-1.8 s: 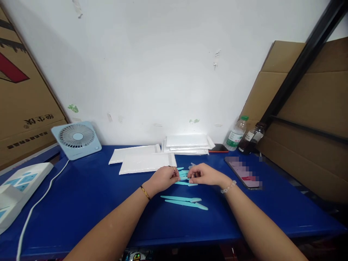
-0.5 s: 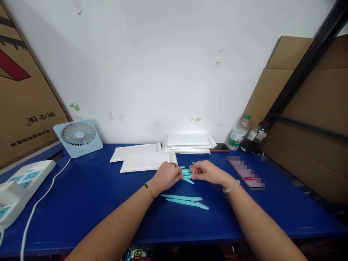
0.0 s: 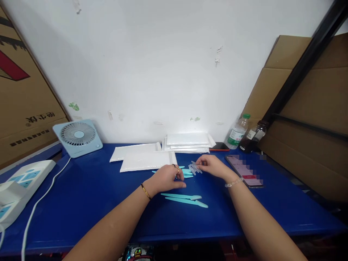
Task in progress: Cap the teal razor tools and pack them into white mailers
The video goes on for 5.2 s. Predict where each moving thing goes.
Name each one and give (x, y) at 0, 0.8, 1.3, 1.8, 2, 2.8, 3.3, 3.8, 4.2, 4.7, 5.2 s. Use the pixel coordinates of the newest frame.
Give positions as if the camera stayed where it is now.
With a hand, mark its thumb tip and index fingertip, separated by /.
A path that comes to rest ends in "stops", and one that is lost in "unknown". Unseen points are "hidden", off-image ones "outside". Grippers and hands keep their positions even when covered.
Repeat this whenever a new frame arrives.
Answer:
teal razor tool: (186, 202) (186, 202) (188, 188) (178, 181) (178, 181) (178, 181) (184, 187) (179, 188) stops
teal razor tool: (181, 196) (179, 175) hidden hidden hidden hidden hidden hidden hidden hidden hidden
teal razor tool: hidden hidden hidden hidden hidden hidden hidden hidden (181, 172) (182, 178) (180, 181)
clear razor cap: hidden hidden hidden hidden hidden hidden hidden (193, 165) (193, 168) (190, 177) hidden
left hand: (185, 188)/(182, 183) (178, 175)/(176, 175) (184, 187)/(182, 188) (177, 172)/(174, 173) (175, 168)/(173, 169) (175, 166)/(173, 169) (181, 186)/(179, 188) (175, 179)/(174, 180) (174, 175)/(174, 179) (178, 178)/(177, 183) (171, 175)/(171, 175)
right hand: (197, 167)/(197, 167) (196, 166)/(196, 168) (195, 170)/(195, 174) (198, 165)/(197, 165) (198, 160)/(197, 158) (191, 164)/(191, 165) (194, 165)/(195, 168) (195, 170)/(196, 171) (195, 170)/(194, 171) (191, 177)/(190, 179) (201, 170)/(201, 170)

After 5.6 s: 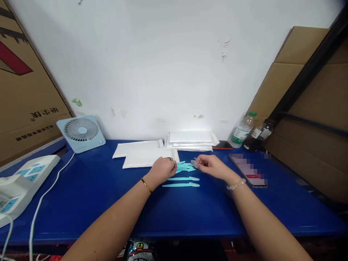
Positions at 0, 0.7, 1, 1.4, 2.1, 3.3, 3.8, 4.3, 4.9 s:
teal razor tool: (181, 167) (185, 173) (179, 182) (179, 182) (179, 182) (179, 182) (179, 182) hidden hidden
teal razor tool: hidden hidden hidden (182, 166) (182, 161) (183, 168) (181, 175) hidden hidden
teal razor tool: hidden hidden hidden hidden hidden hidden (179, 165) (184, 156) (184, 159)
clear razor cap: (194, 162) (188, 172) hidden hidden hidden hidden hidden hidden hidden
left hand: (174, 167)/(172, 171) (182, 173)/(179, 178) (178, 171)/(179, 169) (176, 166)/(174, 170) (173, 160)/(172, 164) (177, 168)/(176, 172) (175, 166)/(174, 167) (178, 160)/(176, 166) (178, 161)/(176, 170)
right hand: (199, 166)/(198, 167) (190, 173)/(189, 175) (203, 162)/(200, 163) (201, 166)/(200, 168) (199, 159)/(200, 159) (196, 165)/(195, 166) (195, 164)/(196, 165) (198, 156)/(197, 155) (197, 157)/(196, 156)

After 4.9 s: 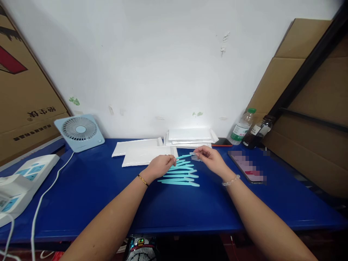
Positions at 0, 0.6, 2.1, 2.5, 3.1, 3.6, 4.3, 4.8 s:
teal razor tool: (183, 157) (185, 164) hidden hidden hidden hidden hidden hidden
clear razor cap: (192, 154) (191, 163) hidden hidden hidden hidden hidden hidden
left hand: (176, 158)/(175, 167) (180, 165)/(177, 170) (174, 161)/(173, 162) (178, 167)/(176, 167) (176, 166)/(174, 168) stops
right hand: (196, 154)/(195, 154) (192, 164)/(190, 164) (198, 154)/(199, 156) (193, 159)/(193, 161) (201, 162)/(202, 162) (197, 160)/(198, 161) stops

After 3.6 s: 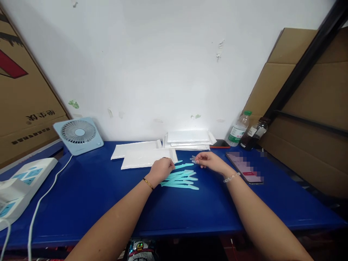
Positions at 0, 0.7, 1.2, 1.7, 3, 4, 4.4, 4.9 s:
left hand: (173, 167)/(173, 170) (175, 167)/(174, 169) (173, 167)/(172, 170) (172, 163)/(171, 166) (172, 163)/(171, 164) (174, 158)/(175, 160) (184, 170)/(183, 162) (178, 175)/(180, 173)
right hand: (196, 162)/(197, 162) (195, 160)/(194, 161) (195, 161)/(195, 162) (194, 160)/(193, 162) (192, 158)/(192, 160) (192, 154)/(192, 156) (189, 162)/(190, 164) (195, 156)/(195, 155)

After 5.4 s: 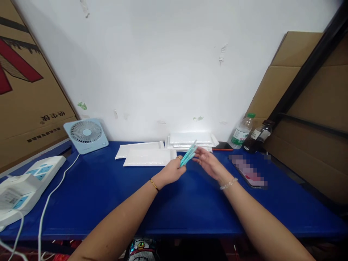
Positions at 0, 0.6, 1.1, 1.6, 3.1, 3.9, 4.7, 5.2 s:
white bubble mailer: (150, 157) (153, 157) (163, 148) (164, 155) (157, 152) (191, 138) (193, 138) (194, 148)
white bubble mailer: (139, 147) (139, 147) (139, 147) (139, 147) (139, 147) (140, 149) (143, 162) (157, 175)
bundle of teal razors: (188, 155) (206, 151) (219, 126) (209, 118) hidden hidden hidden hidden
left hand: (186, 170)/(187, 170) (160, 173)/(161, 146) (167, 157)/(168, 139) (172, 168)/(171, 138) (175, 160)/(155, 131) (148, 160)/(145, 148) (138, 172)/(142, 163) (178, 158)/(172, 155)
right hand: (199, 156)/(193, 149) (198, 151)/(199, 154) (212, 118)/(208, 127) (202, 109)/(194, 120) (164, 144)/(157, 128) (205, 141)/(208, 135) unknown

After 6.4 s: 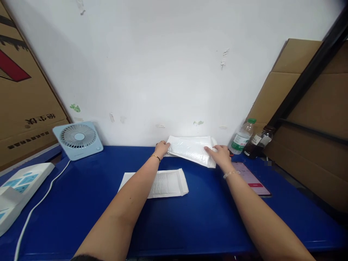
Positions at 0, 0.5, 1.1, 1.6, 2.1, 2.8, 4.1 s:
white bubble mailer: (191, 149) (189, 139) (189, 140) (178, 141) (149, 141) (148, 146) (150, 141)
white bubble mailer: (157, 184) (157, 184) (157, 184) (157, 184) (157, 184) (149, 185) (166, 189)
stack of white mailers: (190, 150) (189, 145) (192, 142) (184, 145) (149, 147) (146, 153) (149, 156)
right hand: (206, 148)/(213, 149) (210, 141)/(216, 136) (210, 141)/(212, 145) (195, 145)/(195, 144) unknown

